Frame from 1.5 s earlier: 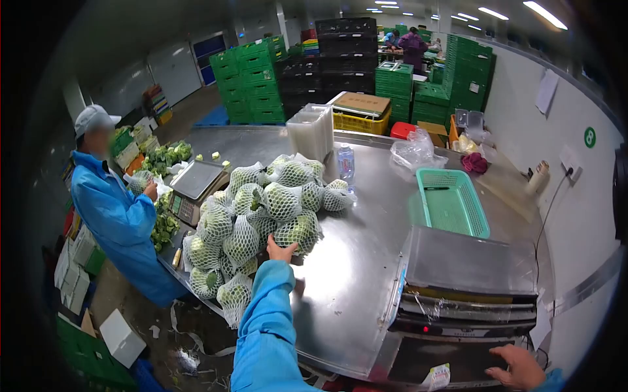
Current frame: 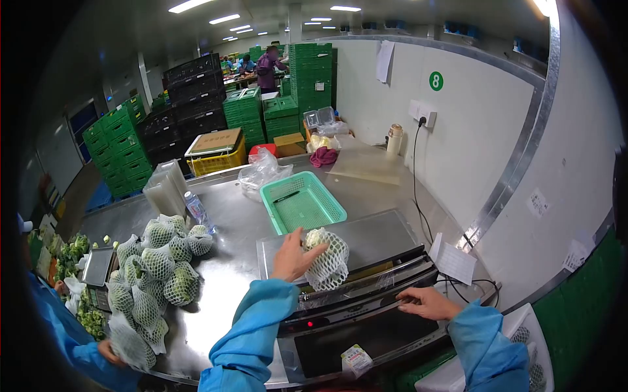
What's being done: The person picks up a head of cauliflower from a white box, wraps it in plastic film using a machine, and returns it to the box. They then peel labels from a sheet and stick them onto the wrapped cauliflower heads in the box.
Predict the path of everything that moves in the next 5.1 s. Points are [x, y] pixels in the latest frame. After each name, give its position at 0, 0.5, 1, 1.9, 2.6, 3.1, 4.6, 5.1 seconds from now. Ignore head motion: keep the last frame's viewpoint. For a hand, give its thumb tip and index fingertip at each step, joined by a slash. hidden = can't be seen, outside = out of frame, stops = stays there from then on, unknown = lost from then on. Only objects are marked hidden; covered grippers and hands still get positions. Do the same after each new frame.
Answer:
cauliflower in white foam net: [326, 260] [322, 258] [322, 258] [320, 244] [343, 347] [324, 349] outside outside
clear plastic film: [348, 295] [337, 292] [335, 309] [325, 253] [356, 335] [333, 345] hidden hidden
left hand: [321, 247]/[301, 232] [285, 304]/[298, 300] [247, 323]/[251, 323] [321, 271]/[316, 226] [318, 343]/[332, 341] [289, 355]/[294, 367] [399, 382]/[404, 390] [502, 374]/[512, 365]
right hand: [401, 308]/[399, 299] [393, 275]/[380, 275] [414, 275]/[413, 275] [348, 266]/[337, 238] [363, 333]/[361, 335] [361, 321]/[362, 330] outside outside/[507, 384]

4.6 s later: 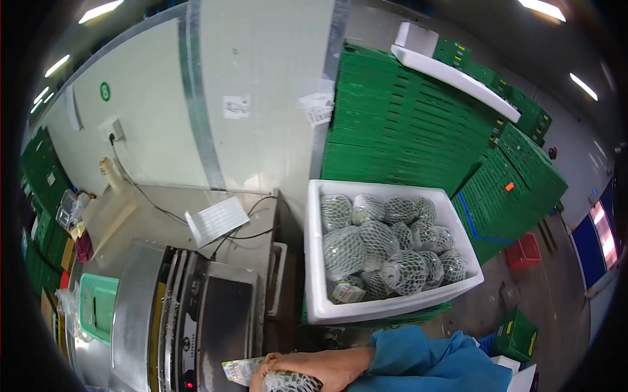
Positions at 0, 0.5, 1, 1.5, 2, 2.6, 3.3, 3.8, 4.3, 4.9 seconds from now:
cauliflower in white foam net: [291, 382] [368, 278] [370, 276] [373, 274] [375, 277] [377, 277] [375, 276] [373, 280] [369, 284] [361, 284]
left hand: [272, 359]/[289, 354] [344, 262]/[344, 246] [349, 250]/[354, 235] [370, 298]/[374, 256] [381, 293]/[384, 252] [386, 297]/[387, 262] [390, 294]/[389, 261] [387, 299]/[387, 266] [377, 302]/[378, 271] [369, 260]/[362, 228]
right hand: outside/[266, 385] [376, 266]/[367, 258] [370, 267]/[363, 257] [387, 289]/[379, 245] [384, 294]/[384, 254] [398, 282]/[398, 252] [402, 269]/[401, 247] [384, 250]/[383, 224] [370, 244]/[366, 228] [362, 235]/[364, 230]

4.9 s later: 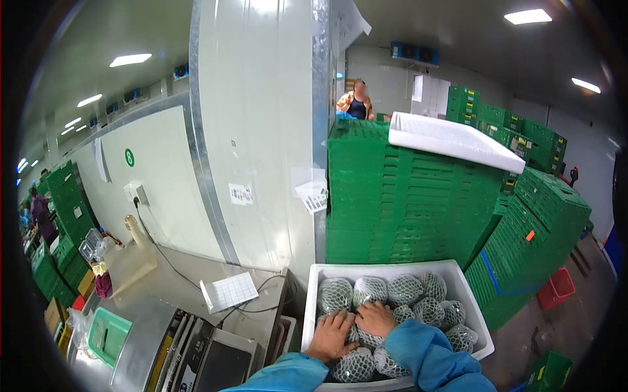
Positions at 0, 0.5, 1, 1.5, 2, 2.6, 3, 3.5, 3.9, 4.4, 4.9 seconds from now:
printed sticker label: hidden hidden hidden hidden outside outside [367, 360] [356, 360] stops
printed sticker label: hidden hidden hidden hidden hidden hidden hidden hidden hidden outside [421, 354]
left hand: [359, 343]/[353, 313] [284, 388]/[277, 372] outside outside outside outside outside outside outside outside outside
right hand: [356, 318]/[361, 312] [336, 299]/[334, 295] outside outside [302, 391]/[301, 389] outside [373, 355]/[373, 353] [355, 367]/[360, 352] outside/[347, 368] outside [429, 345]/[427, 338]

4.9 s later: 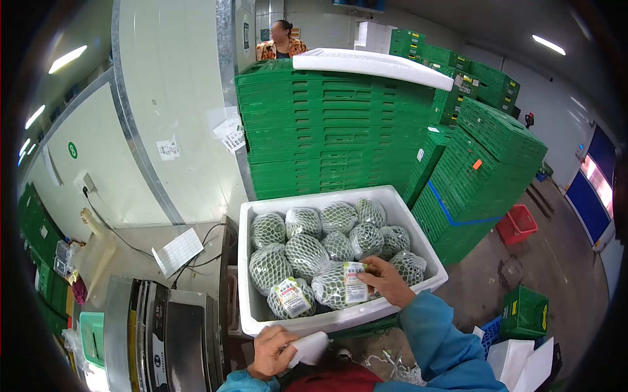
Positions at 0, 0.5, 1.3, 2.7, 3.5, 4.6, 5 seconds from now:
strip of label backing paper: [308, 349] [299, 339] [340, 320] [363, 339] [369, 310] [373, 299] [337, 314]
printed sticker label: hidden hidden [339, 330] [391, 273] [375, 272] stops
printed sticker label: hidden hidden hidden hidden [367, 310] [403, 269] [403, 269]
left hand: [296, 346]/[295, 339] [292, 333]/[300, 323] [330, 305]/[328, 296] [344, 328]/[345, 324] [363, 296]/[357, 297] [365, 301]/[363, 298] [326, 308]/[325, 304]
right hand: [362, 271]/[360, 265] [290, 314]/[294, 283] [350, 324]/[340, 318] [398, 258]/[395, 256] [387, 310]/[380, 297] [391, 298]/[383, 269] [346, 312]/[334, 295]

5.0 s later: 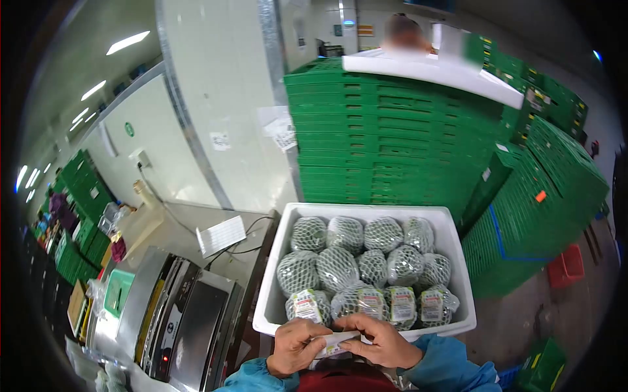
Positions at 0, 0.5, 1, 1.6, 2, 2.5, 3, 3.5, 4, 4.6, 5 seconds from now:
strip of label backing paper: [334, 344] [277, 334] [235, 320] [228, 303] [241, 299] [245, 318] [245, 314] [262, 322] [288, 330] [281, 321] [284, 323]
printed sticker label: [333, 346] [288, 333] [290, 272] stops
printed sticker label: hidden hidden hidden hidden [240, 302] [327, 264] stops
printed sticker label: hidden hidden hidden hidden hidden hidden hidden [271, 324] [381, 241] [370, 264] [370, 263]
left hand: [324, 336]/[325, 331] [277, 333]/[271, 328] [231, 321]/[232, 317] [234, 296]/[230, 291] [241, 288]/[240, 282] [235, 300]/[231, 304] [243, 309]/[242, 301] [262, 316]/[261, 310] [263, 316]/[264, 311] [271, 316]/[278, 308] [273, 315]/[283, 306]
right hand: [342, 346]/[338, 324] [289, 332]/[287, 321] [281, 264]/[287, 258] [275, 291]/[272, 275] [245, 299]/[250, 286] [329, 258]/[332, 249] [267, 314]/[265, 286] [272, 323]/[271, 312] [387, 240]/[388, 232] [369, 264]/[376, 247] [370, 263]/[377, 247]

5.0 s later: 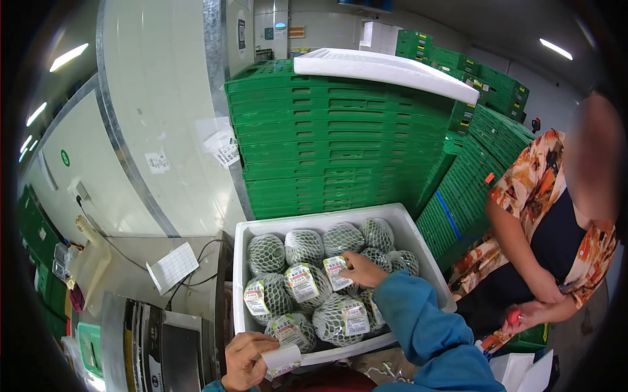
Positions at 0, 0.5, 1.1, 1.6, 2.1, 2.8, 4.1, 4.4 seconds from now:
strip of label backing paper: [282, 361] [277, 363] [294, 363] [281, 361] [271, 362] [280, 345] [271, 350] [260, 359]
printed sticker label: hidden hidden [289, 359] [373, 257] [371, 264] hidden [372, 268] [372, 268]
printed sticker label: hidden hidden hidden hidden hidden [282, 354] [404, 262] [395, 262]
left hand: [266, 356]/[274, 344] [268, 356]/[272, 347] [277, 349]/[268, 357] [255, 353]/[266, 342] [262, 353]/[263, 346] [268, 341]/[265, 332] [247, 340]/[248, 340] [245, 343]/[239, 343]
right hand: [339, 273]/[342, 255] [340, 287]/[342, 262] [314, 356]/[308, 344] [377, 256]/[377, 244] [365, 278]/[367, 261] [289, 345]/[286, 336] [401, 258]/[408, 245] [395, 269]/[398, 251]

